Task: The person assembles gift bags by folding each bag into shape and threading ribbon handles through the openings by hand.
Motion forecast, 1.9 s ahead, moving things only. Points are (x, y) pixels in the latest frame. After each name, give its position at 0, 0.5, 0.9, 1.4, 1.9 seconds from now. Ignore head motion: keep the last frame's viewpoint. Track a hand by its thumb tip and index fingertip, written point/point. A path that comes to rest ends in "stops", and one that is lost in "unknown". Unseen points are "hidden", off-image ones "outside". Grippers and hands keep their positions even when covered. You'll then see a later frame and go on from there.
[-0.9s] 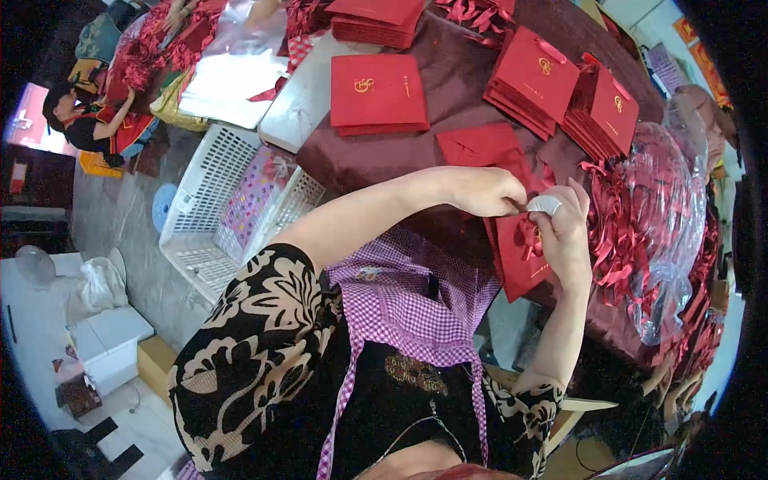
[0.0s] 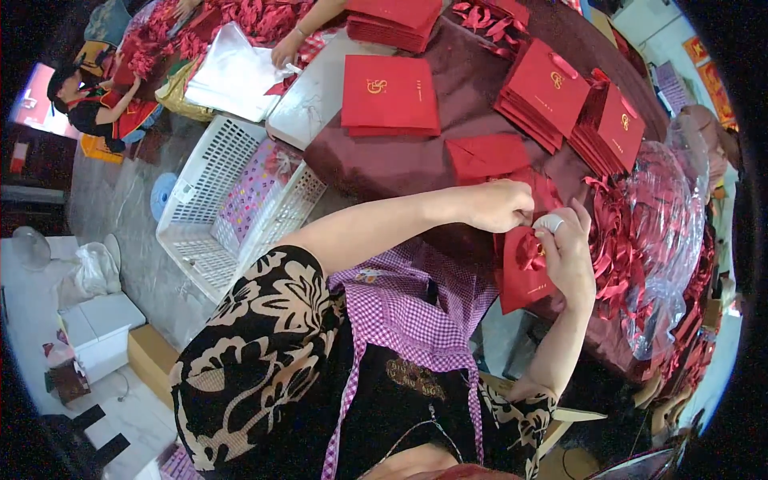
red gift bag with gold logo: (528, 269) (530, 265) (534, 256) (527, 248) (510, 255)
red satin ribbon handle: (528, 242) (540, 206) (523, 169) (527, 170) (543, 198)
left hand: (522, 224)/(524, 222) (532, 179)/(530, 179) (503, 129)/(505, 131) (535, 212)/(538, 215) (516, 221)/(519, 224)
right hand: (543, 232)/(543, 228) (562, 237)/(559, 233) (556, 218)/(556, 217) (573, 196)/(571, 185) (562, 192)/(555, 192)

